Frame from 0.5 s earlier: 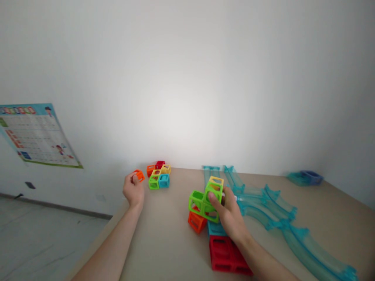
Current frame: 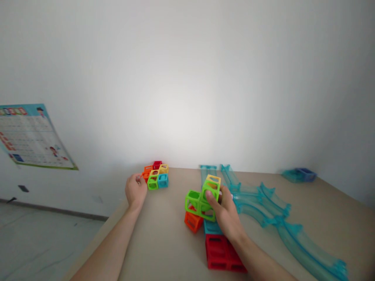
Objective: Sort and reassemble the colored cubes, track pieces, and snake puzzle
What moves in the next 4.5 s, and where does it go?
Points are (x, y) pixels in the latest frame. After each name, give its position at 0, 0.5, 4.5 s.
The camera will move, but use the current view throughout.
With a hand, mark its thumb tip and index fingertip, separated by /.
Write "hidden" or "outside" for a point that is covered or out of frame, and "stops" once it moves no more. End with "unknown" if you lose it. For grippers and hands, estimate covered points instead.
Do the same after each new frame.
orange cube: (193, 222) (198, 233) (139, 183)
green cube: (193, 202) hidden (159, 188)
green cube: (207, 210) hidden (208, 218)
left hand: (144, 179)/(145, 174) (197, 235)/(205, 210) (179, 230)/(176, 228)

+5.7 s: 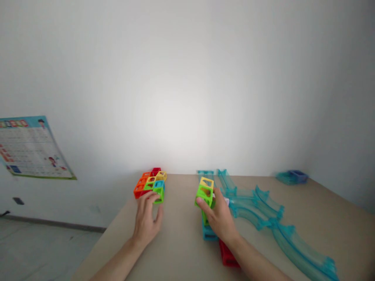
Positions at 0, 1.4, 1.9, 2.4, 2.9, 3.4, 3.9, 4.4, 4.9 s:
yellow cube: (206, 184) (194, 187) (194, 188) (194, 188) (184, 198) (173, 205) (136, 203) (125, 208) (129, 213)
green cube: (204, 196) (199, 202) (199, 203) (199, 202) (192, 212) (188, 207) (196, 200) stops
right hand: (200, 197)/(204, 193) (196, 206)/(196, 194) (195, 206)/(196, 195) (197, 204)/(197, 195) (194, 216)/(189, 206) (189, 218)/(193, 205) (192, 211)/(199, 200) stops

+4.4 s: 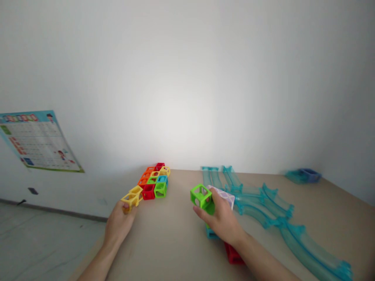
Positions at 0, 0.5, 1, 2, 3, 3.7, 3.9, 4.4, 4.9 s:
yellow cube: (137, 192) (137, 192) (140, 195) (145, 187) (143, 182) stops
yellow cube: (130, 201) (135, 206) (147, 204) (155, 194) stops
green cube: (202, 197) (200, 197) (200, 196) (200, 197) (199, 209) (184, 206) (142, 189) (143, 195) (142, 193)
left hand: (135, 205)/(128, 209) (130, 201)/(129, 211) (146, 208)/(144, 218) (154, 201)/(156, 201) (197, 228)/(195, 206) (178, 206)/(174, 211) (138, 189)/(136, 189) (143, 190)/(141, 186) (146, 188)/(143, 185)
right hand: (196, 206)/(204, 197) (196, 206)/(204, 197) (197, 205)/(205, 197) (198, 205)/(205, 198) (208, 208)/(197, 198) (200, 200)/(194, 198) (200, 201)/(194, 203) (199, 202)/(194, 207) (198, 202)/(194, 207)

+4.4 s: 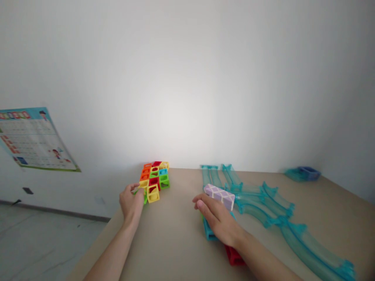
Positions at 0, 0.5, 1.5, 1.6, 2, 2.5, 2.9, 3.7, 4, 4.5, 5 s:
yellow cube: (153, 194) (153, 194) (146, 192) (145, 192) (141, 191) stops
green cube: (141, 195) (140, 192) (135, 189) (134, 188) (130, 191) stops
green cube: hidden hidden hidden hidden (206, 206) (202, 210) (199, 211) (203, 211) (196, 216) (166, 213) (153, 208)
blue cube: (209, 230) (209, 230) (209, 230) (209, 230) (211, 228) (195, 225) (189, 218) (156, 190) stops
blue cube: hidden hidden hidden hidden hidden hidden (235, 217) (235, 217) (235, 217) (223, 225) (209, 222)
red cube: (234, 256) (234, 256) (234, 256) (234, 256) (234, 256) (234, 256) (234, 256) (234, 256) (234, 256) (239, 246) (222, 233)
right hand: (199, 202)/(194, 207) (198, 201)/(193, 207) (198, 202)/(198, 211) (200, 200)/(199, 209) (209, 191)/(202, 200) (206, 191)/(203, 206) (200, 218)/(194, 212) (200, 210)/(198, 209) (206, 211)/(196, 212) (223, 207)/(219, 203) (205, 240)/(193, 233)

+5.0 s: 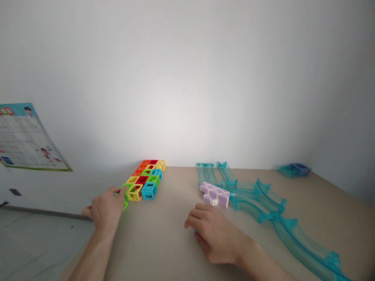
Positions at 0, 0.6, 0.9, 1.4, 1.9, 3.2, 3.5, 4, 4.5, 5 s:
green cube: (148, 208) (133, 203) (125, 203) stops
blue cube: (204, 220) (187, 218) (183, 213) (156, 188) (115, 202) stops
red cube: (217, 230) (200, 217) (194, 212) (189, 208) (147, 204) (138, 203) stops
purple and white snake puzzle: (214, 194) (214, 194) (214, 194) (214, 194) (214, 194) (214, 194) (208, 192) (202, 201) (229, 198) (271, 230)
right hand: (200, 238)/(188, 231) (195, 229)/(184, 205) (192, 224)/(184, 200) (183, 215)/(184, 199) (147, 212)/(150, 194) (195, 245)/(184, 239) (214, 202)/(206, 187) (202, 205)/(201, 196) (217, 206)/(207, 199) (243, 211)/(230, 200)

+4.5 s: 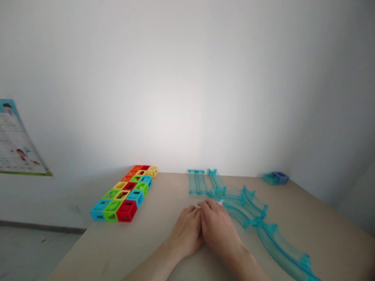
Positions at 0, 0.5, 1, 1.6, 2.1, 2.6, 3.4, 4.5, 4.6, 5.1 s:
purple and white snake puzzle: (218, 205) (254, 233) (250, 230) stops
short translucent teal track piece: (193, 182) (193, 182) (193, 182) (169, 182) (161, 176) stops
short translucent teal track piece: (202, 182) (202, 182) (198, 180) (179, 186) (184, 194) (179, 186) (168, 194) (165, 181) stops
short translucent teal track piece: (216, 181) (216, 181) (216, 181) (216, 181) (216, 181) (216, 181) (216, 181) (210, 181) (210, 181) (196, 176)
left hand: (206, 229)/(210, 217) (188, 210)/(192, 208) (176, 204)/(183, 193) (173, 199)/(179, 198) (167, 194)/(172, 187) unknown
right hand: (206, 212)/(198, 205) (231, 217)/(219, 207) (198, 199)/(189, 191) (186, 204)/(181, 200) (182, 210)/(180, 207) (180, 202)/(178, 202) (183, 200)/(176, 197) (213, 188)/(213, 191) (212, 188)/(211, 189) (197, 190)/(194, 192)

